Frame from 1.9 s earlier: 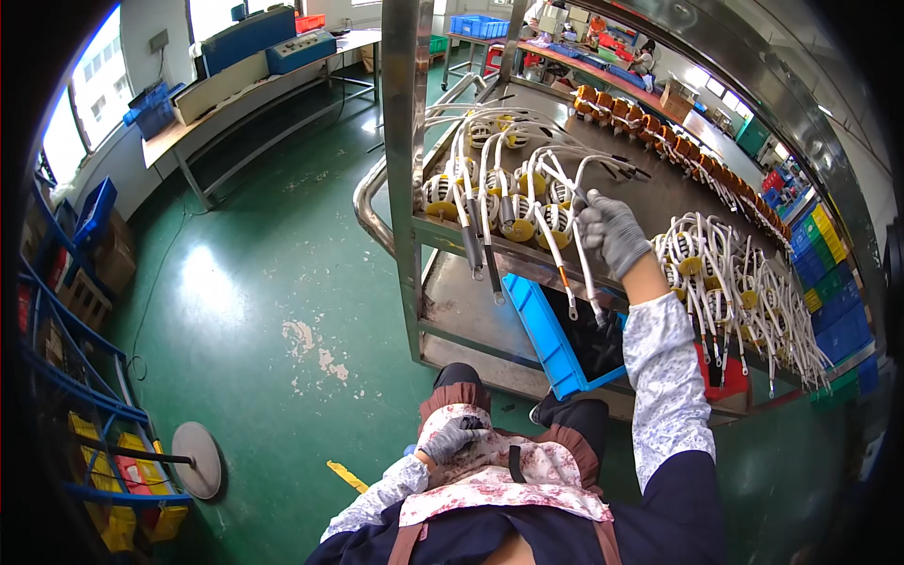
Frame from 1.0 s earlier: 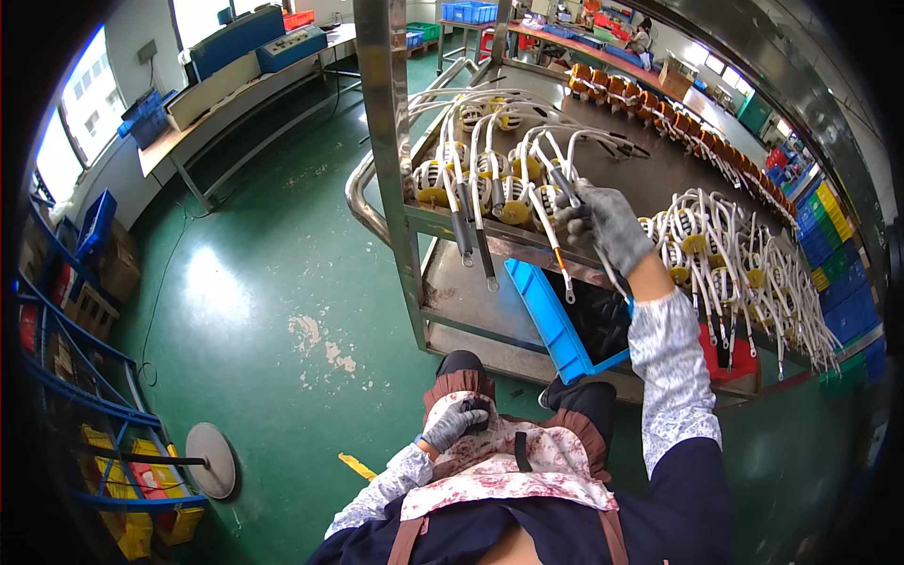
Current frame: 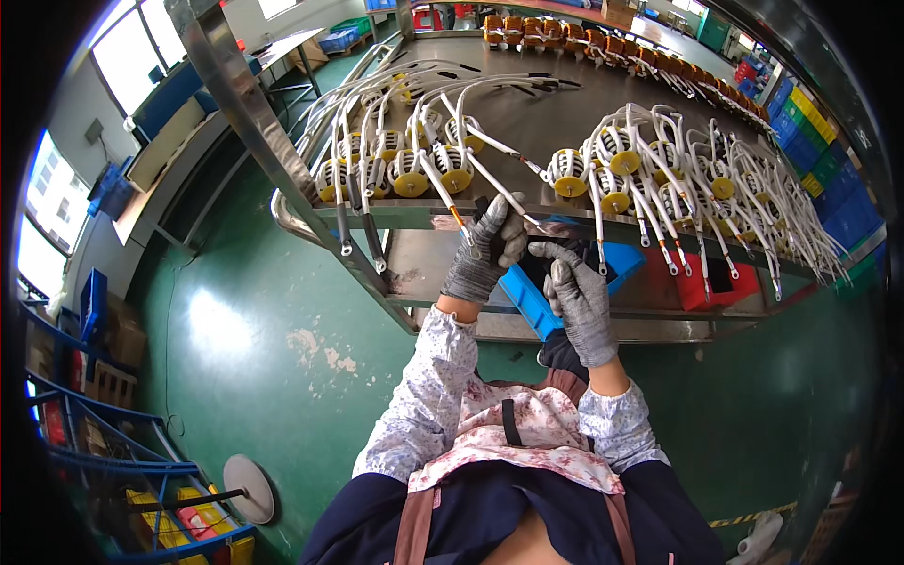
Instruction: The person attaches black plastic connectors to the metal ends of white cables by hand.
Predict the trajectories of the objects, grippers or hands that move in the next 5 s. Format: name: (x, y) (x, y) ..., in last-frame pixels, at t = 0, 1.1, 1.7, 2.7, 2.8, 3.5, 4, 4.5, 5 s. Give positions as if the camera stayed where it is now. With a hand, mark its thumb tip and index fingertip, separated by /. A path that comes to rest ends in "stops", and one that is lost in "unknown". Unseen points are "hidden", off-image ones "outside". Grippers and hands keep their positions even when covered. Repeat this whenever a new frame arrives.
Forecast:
bunch of black sleeves: (490, 226) (483, 230) (475, 223) (471, 279) (476, 281) (453, 346) (443, 378) stops
black connector sleeve: (537, 246) (512, 240) (501, 235) (515, 210) stops
black connector sleeve: hidden hidden hidden hidden hidden (558, 191) (519, 176) (516, 157) (508, 151)
left hand: (494, 199)/(513, 206) (508, 228)/(507, 243) (496, 223)/(500, 234) (487, 289)/(493, 273) (496, 291)/(501, 277) (475, 350)/(473, 357) (457, 382)/(458, 379) stops
right hand: (553, 266)/(541, 251) (531, 252)/(519, 270) (517, 242)/(499, 263) (496, 288)/(499, 266) (500, 286)/(504, 264) (557, 202)/(562, 183) (523, 197)/(523, 175) (519, 153)/(506, 164) (506, 151)/(498, 161)

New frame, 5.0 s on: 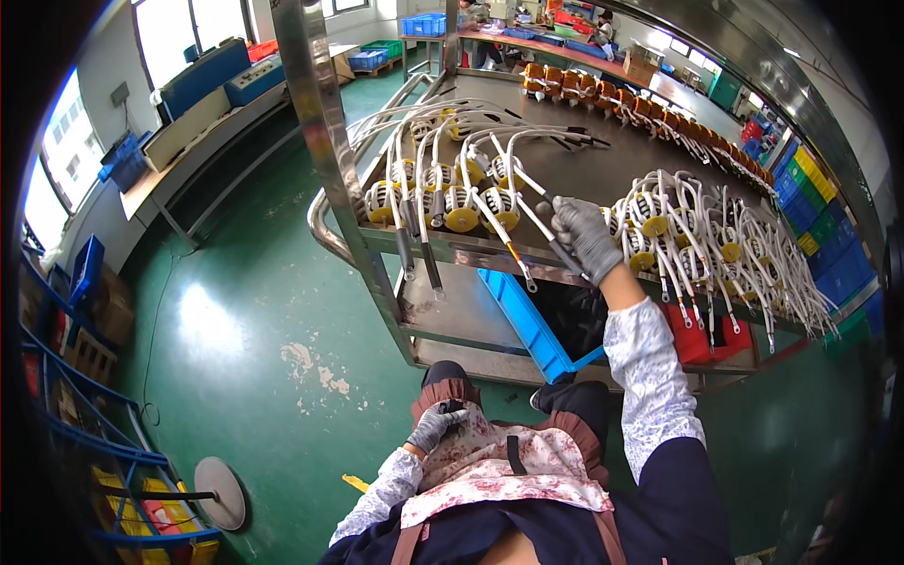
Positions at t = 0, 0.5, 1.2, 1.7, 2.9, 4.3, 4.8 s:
bunch of black sleeves: (451, 407) (455, 407) (501, 350) (479, 259) (477, 252) (483, 321) (469, 266)
black connector sleeve: hidden hidden hidden (538, 290) (511, 255) stops
left hand: (465, 413)/(466, 410) (463, 414)/(468, 408) (524, 363)/(525, 350) (505, 269)/(493, 224) (495, 262)/(500, 237) (506, 331)/(508, 317) (494, 267)/(498, 259)
right hand: (551, 202)/(540, 210) (565, 195)/(558, 212) (525, 354)/(518, 336) (546, 307)/(540, 290) (527, 250)/(511, 276) (505, 321)/(504, 306) (545, 311)/(541, 296)

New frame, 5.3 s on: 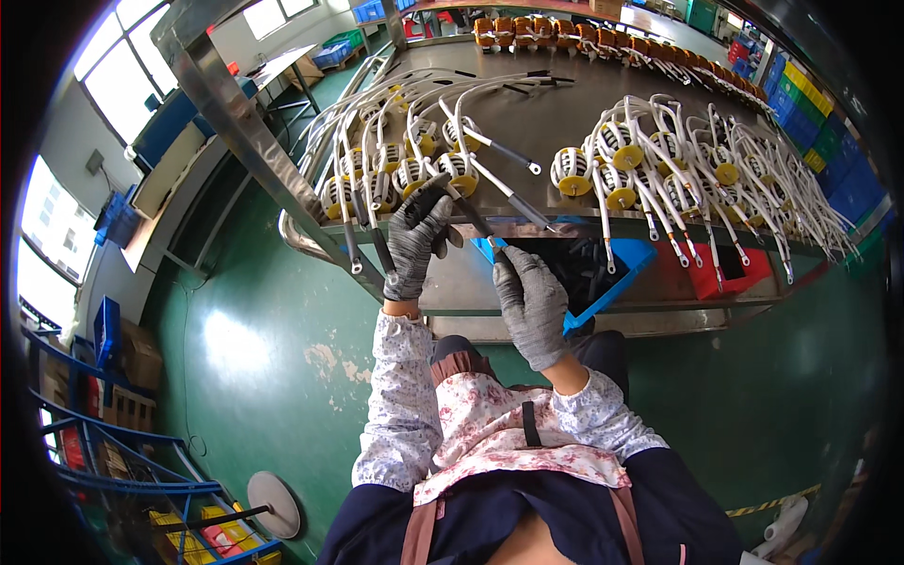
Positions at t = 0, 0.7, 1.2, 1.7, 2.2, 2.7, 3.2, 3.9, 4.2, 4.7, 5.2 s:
bunch of black sleeves: (422, 205) (429, 207) (426, 207) (428, 208) (416, 197) (417, 200) (448, 320) (532, 333) (540, 330) (535, 330) (505, 353)
black connector sleeve: (473, 216) (470, 226) (465, 224) (471, 234) (454, 209) (461, 219) (478, 230) (467, 225) stops
black connector sleeve: hidden hidden hidden hidden hidden hidden hidden hidden (575, 317) (594, 302) (615, 285)
left hand: (450, 204)/(448, 184) (458, 210)/(459, 206) (457, 211)/(457, 212) (456, 211)/(457, 209) (434, 193)/(441, 188) (435, 198)/(441, 193) (468, 323)/(472, 315) (551, 344)/(551, 328) (558, 342)/(563, 333) (548, 332)/(554, 325) (519, 358)/(516, 365)
right hand: (505, 266)/(507, 252) (484, 249)/(476, 251) (483, 234)/(465, 247) (484, 233)/(468, 251) (480, 222)/(474, 243) (486, 225)/(483, 244) (498, 272)/(483, 268) (553, 331)/(561, 326) (572, 318)/(569, 318) (561, 318)/(560, 314) (619, 285)/(605, 274)

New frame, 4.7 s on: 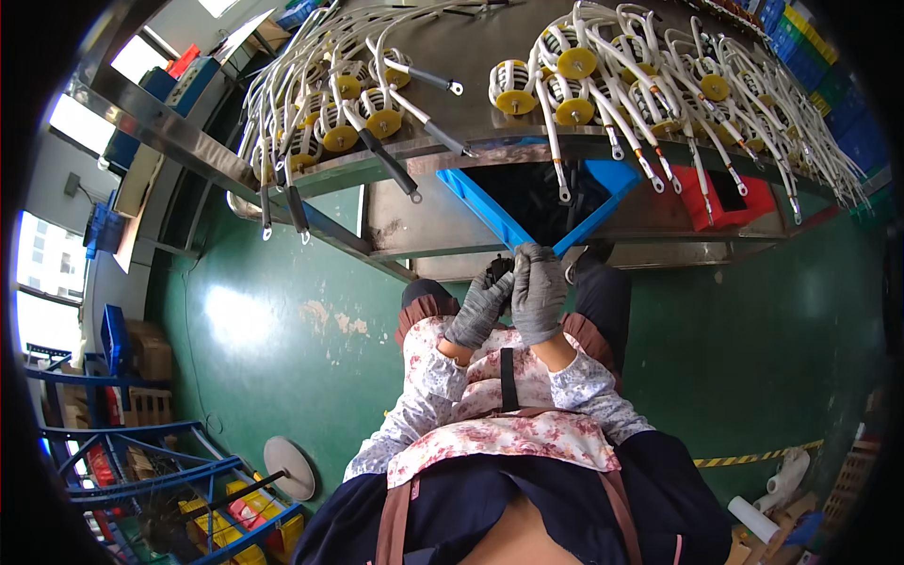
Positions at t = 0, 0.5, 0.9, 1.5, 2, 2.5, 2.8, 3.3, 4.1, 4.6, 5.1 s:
bunch of black sleeves: (499, 270) (470, 296) (457, 322) (462, 326) (472, 324) (480, 326) (478, 327) (505, 280) (490, 311) (494, 321) (492, 327)
black connector sleeve: (553, 238) (575, 217) (564, 207) (563, 168) (553, 155) (554, 161) (551, 155) stops
black connector sleeve: hidden hidden hidden hidden hidden hidden hidden hidden (617, 162) (610, 146) (612, 136)
left hand: (512, 271)/(520, 263) (485, 300)/(484, 309) (473, 326)/(475, 334) (475, 331)/(479, 333) (485, 330)/(491, 331) (493, 336)/(502, 332) (493, 334)/(503, 333) (531, 293)/(536, 282) (509, 322)/(512, 323) (512, 332)/(517, 338) (515, 338)/(515, 338)
right hand: (523, 256)/(523, 251) (581, 217)/(566, 204) (560, 211)/(561, 196) (560, 166)/(563, 166) (550, 164)/(555, 162) (570, 161)/(544, 175) (567, 153)/(549, 169) (539, 272)/(528, 257) (612, 171)/(621, 156) (598, 147)/(614, 147) (636, 158)/(621, 168)

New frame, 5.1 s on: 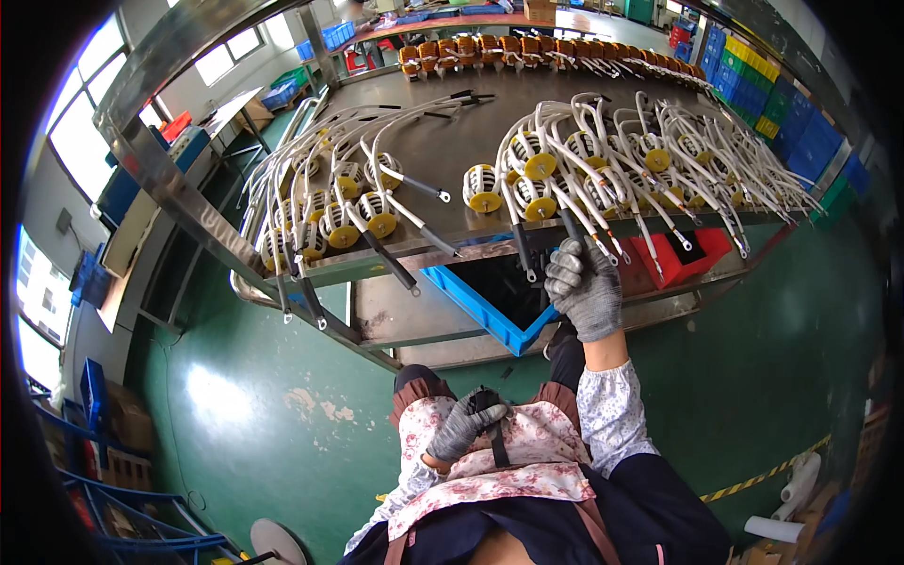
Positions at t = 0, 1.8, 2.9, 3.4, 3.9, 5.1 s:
bunch of black sleeves: (482, 401) (569, 273) (551, 270) (556, 271) (557, 267) hidden
black connector sleeve: hidden hidden (602, 214) (584, 202) (584, 185) (592, 163)
left hand: (504, 408)/(504, 409) (591, 284)/(598, 278) (572, 274)/(576, 272) (574, 273)/(579, 273) (579, 275)/(584, 271) (576, 106)/(562, 93)
right hand: (593, 239)/(581, 250) (631, 270)/(607, 272) (592, 216)/(603, 224) (583, 206)/(597, 209) (589, 163)/(585, 187) (584, 162)/(598, 162)

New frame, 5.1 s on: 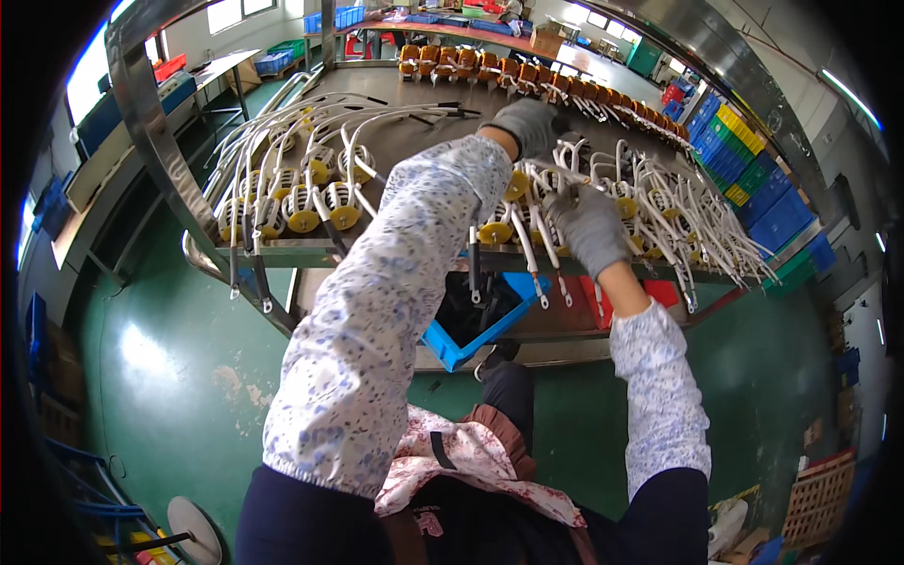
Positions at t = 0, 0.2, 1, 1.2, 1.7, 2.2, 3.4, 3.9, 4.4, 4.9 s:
bunch of black sleeves: hidden hidden hidden hidden hidden hidden (484, 353) (392, 406) (407, 409) (408, 413)
black connector sleeve: hidden hidden hidden hidden hidden hidden (625, 260) (606, 241) (576, 218) (571, 205)
left hand: (560, 142)/(550, 126) (555, 150)/(542, 142) (563, 159)/(553, 151) (563, 159)/(553, 152) (565, 161)/(556, 155) (563, 161)/(552, 154) (500, 376)/(502, 369) (407, 415)/(410, 414) (423, 422)/(428, 423) (420, 419)/(423, 415)
right hand: (555, 196)/(568, 199) (561, 216)/(566, 201) (563, 211)/(568, 201) (563, 217)/(569, 202) (556, 216)/(564, 198) (555, 213)/(557, 193) (637, 263)/(617, 256) (609, 250)/(607, 241) (577, 224)/(573, 229) (577, 205)/(563, 226)

